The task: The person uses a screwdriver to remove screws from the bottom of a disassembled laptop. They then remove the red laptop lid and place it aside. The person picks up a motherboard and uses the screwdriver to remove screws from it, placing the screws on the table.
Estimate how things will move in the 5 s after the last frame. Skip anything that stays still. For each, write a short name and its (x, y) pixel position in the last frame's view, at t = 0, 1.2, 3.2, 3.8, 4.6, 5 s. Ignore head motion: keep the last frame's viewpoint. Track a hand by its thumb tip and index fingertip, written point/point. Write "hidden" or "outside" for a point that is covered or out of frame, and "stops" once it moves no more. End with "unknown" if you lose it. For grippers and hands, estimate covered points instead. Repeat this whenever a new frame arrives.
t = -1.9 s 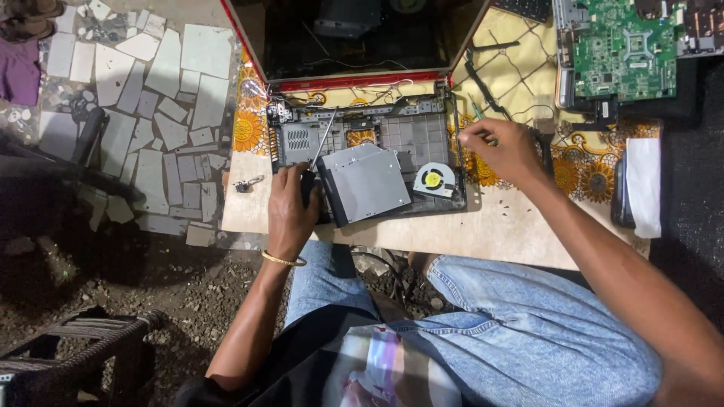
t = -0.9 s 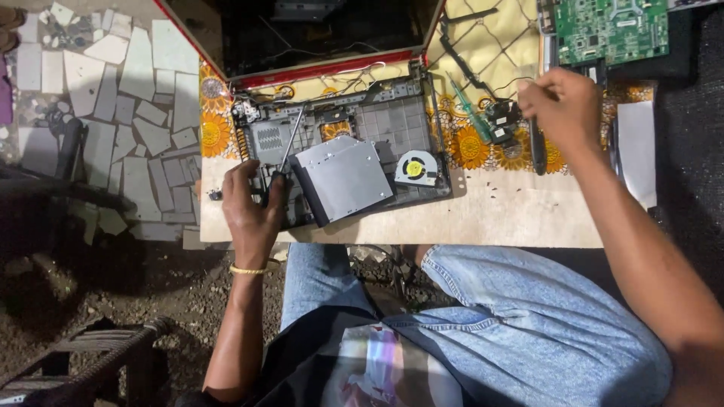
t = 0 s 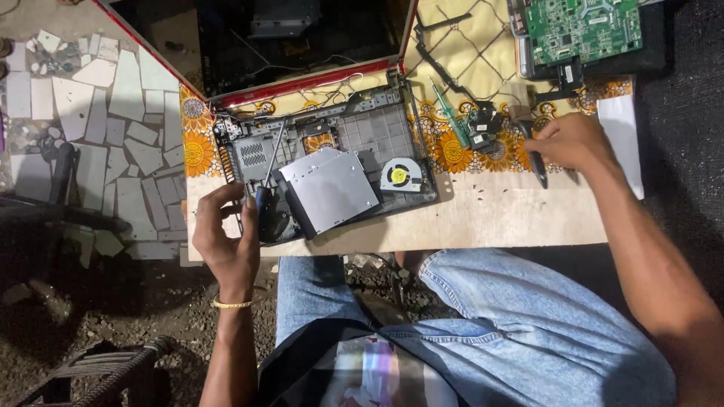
black-handled paintbrush: (525, 127) (388, 147) (347, 192) (248, 180) (311, 241) (321, 203)
green motherboard with copper heat pipe: (583, 25) (583, 25) (689, 46) (401, 151) (501, 162) (535, 169)
left hand: (249, 198)/(241, 190) (377, 217)/(380, 192) (291, 197)/(308, 219) (259, 244)/(266, 213) (263, 271)/(267, 255) (300, 226)/(298, 222)
right hand: (522, 144)/(533, 150) (412, 180)/(412, 165) outside (476, 105)/(483, 122) (594, 149)/(580, 146) (647, 193)/(628, 147)

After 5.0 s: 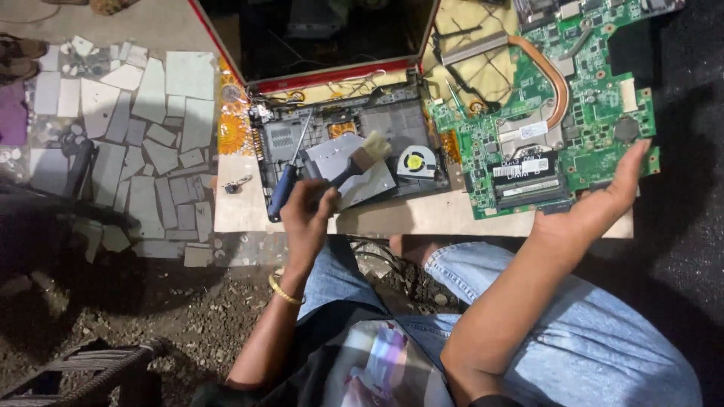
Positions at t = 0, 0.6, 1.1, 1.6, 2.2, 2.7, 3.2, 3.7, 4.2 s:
blue-handled screwdriver: (291, 165) (292, 168) (272, 171) (274, 173) (289, 176) (289, 176) (288, 181) (295, 192) (354, 218)
green motherboard with copper heat pipe: (549, 119) (502, 107) (498, 104) (527, 104) (536, 117) (509, 128) (491, 113) (472, 107) (470, 107)
left hand: (331, 190)/(328, 188) (295, 192)/(282, 177) (280, 195)/(268, 178) (278, 195)/(266, 179) (282, 196)/(277, 182) (278, 199)/(275, 185) (274, 204)/(272, 189) (300, 224)/(285, 198) (347, 243)/(345, 217)
right hand: (642, 142)/(625, 115) (583, 127)/(572, 113) (576, 124)/(559, 112) (538, 115)/(524, 107) (535, 134)/(520, 112) (544, 120)/(525, 107) (565, 103)/(539, 89) (526, 133)/(531, 123) (515, 140)/(523, 129)

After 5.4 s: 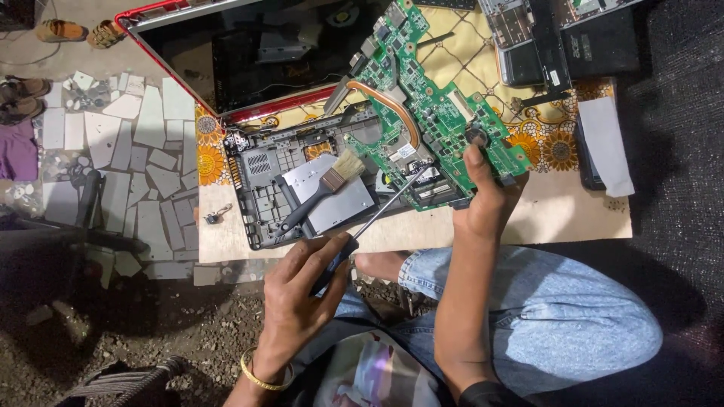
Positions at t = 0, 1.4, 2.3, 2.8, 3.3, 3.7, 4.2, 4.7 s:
blue-handled screwdriver: (358, 235) (352, 240) (360, 252) (358, 259) (355, 255) stops
green motherboard with copper heat pipe: (419, 122) (419, 122) (415, 140) (414, 147) (411, 145) (411, 143) (409, 143) (406, 137)
left hand: (346, 265)/(343, 235) (343, 269)/(336, 241) (352, 285)/(342, 276) (355, 282)/(333, 290) (352, 281)/(331, 271) (357, 282)/(341, 274) (357, 284)/(339, 285) (351, 271)/(337, 286)
right hand: (470, 152)/(490, 140) (455, 170)/(459, 139) (457, 191)/(457, 160) (461, 194)/(460, 163) (451, 191)/(450, 165) (452, 188)/(454, 161) (449, 187)/(448, 164) (448, 183)/(445, 159)

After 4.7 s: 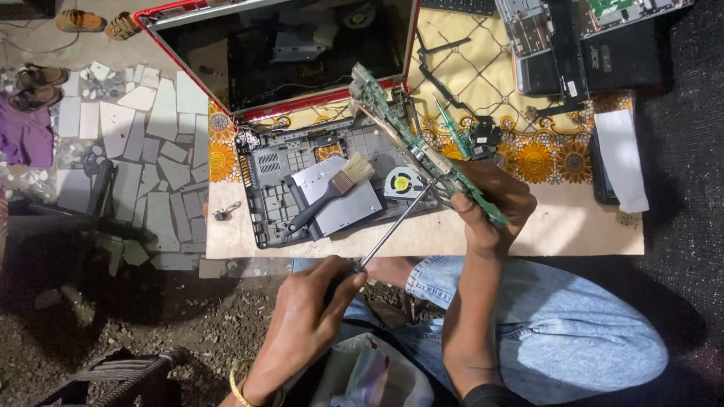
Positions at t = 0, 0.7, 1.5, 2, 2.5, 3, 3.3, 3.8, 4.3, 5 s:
blue-handled screwdriver: (365, 260) (359, 255) (356, 249) (342, 247) (294, 229) (293, 218) (233, 231) (271, 228) (356, 232) (289, 219)
black-handled paintbrush: (336, 188) (336, 188) (336, 188) (336, 188) (337, 190) (318, 175) (255, 166) (299, 174) (460, 169) (554, 158)
green motherboard with copper heat pipe: (422, 148) (423, 144) (419, 134) (406, 137) (429, 160) (430, 163) (353, 183) (345, 190) (344, 182) (344, 182)
left hand: (360, 279)/(345, 293) (356, 278)/(336, 269) (352, 274)/(334, 266) (342, 268)/(323, 270) (291, 238)/(291, 219) (300, 231)/(297, 222) (262, 231)/(255, 219) (289, 235)/(281, 220) (363, 241)/(363, 222) (308, 228)/(306, 222)
right hand: (462, 196)/(461, 172) (465, 192)/(468, 166) (464, 178)/(462, 174) (452, 176)/(463, 168) (476, 150)/(483, 147) (486, 161)/(481, 158) (384, 158)/(393, 160) (393, 167)/(399, 150) (447, 190)/(441, 186) (529, 183)/(533, 171)

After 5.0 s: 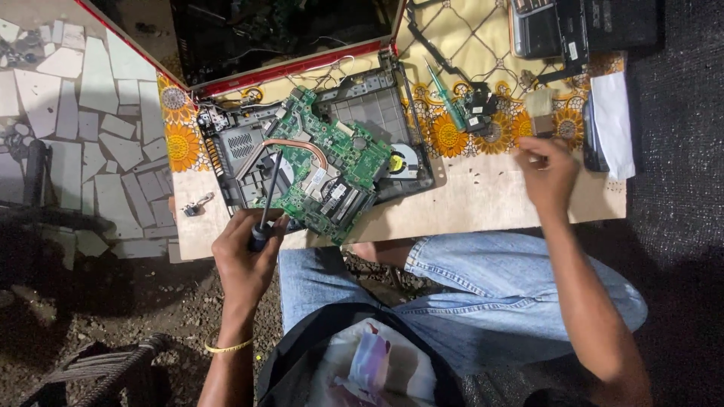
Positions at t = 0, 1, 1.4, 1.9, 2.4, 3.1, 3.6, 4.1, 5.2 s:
blue-handled screwdriver: (265, 217) (264, 218) (256, 221) (252, 221) (247, 221) (244, 222) (246, 220) (303, 241) (432, 220)
left hand: (288, 225)/(285, 218) (286, 224)/(286, 218) (280, 226)/(279, 219) (277, 224)/(276, 218) (271, 226)/(271, 221) (270, 225)/(270, 220) (271, 224)/(272, 220) (321, 248)/(315, 238) (423, 244)/(424, 223)
right hand: (516, 154)/(520, 142) (455, 163)/(451, 156) (462, 177)/(460, 174) (477, 184)/(473, 181) (474, 179)/(470, 176) (481, 174)/(475, 169) (474, 174)/(472, 167) (476, 171)/(473, 167) (502, 179)/(502, 174)

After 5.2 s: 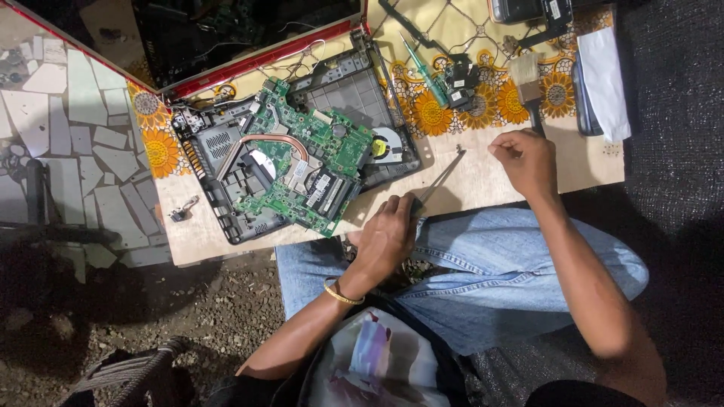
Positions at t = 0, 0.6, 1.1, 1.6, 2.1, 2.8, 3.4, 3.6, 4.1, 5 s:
blue-handled screwdriver: (423, 198) (422, 201) (420, 199) (413, 204) (405, 209) (402, 211) (388, 209) (387, 209) (323, 229) (263, 182)
left hand: (415, 223)/(415, 202) (413, 222)/(410, 200) (411, 220)/(408, 199) (403, 228)/(402, 205) (400, 235)/(396, 211) (394, 236)/(392, 210) (382, 233)/(381, 206) (382, 233)/(380, 205) (322, 256)/(310, 232) (291, 174)/(261, 153)
right hand: (493, 150)/(492, 144) (467, 154)/(469, 150) (460, 162)/(467, 149) (461, 153)/(464, 150) (472, 154)/(465, 148) (457, 159)/(460, 156) (463, 164)/(465, 150) (466, 163)/(468, 152) (429, 164)/(435, 158) (370, 167)/(383, 155)

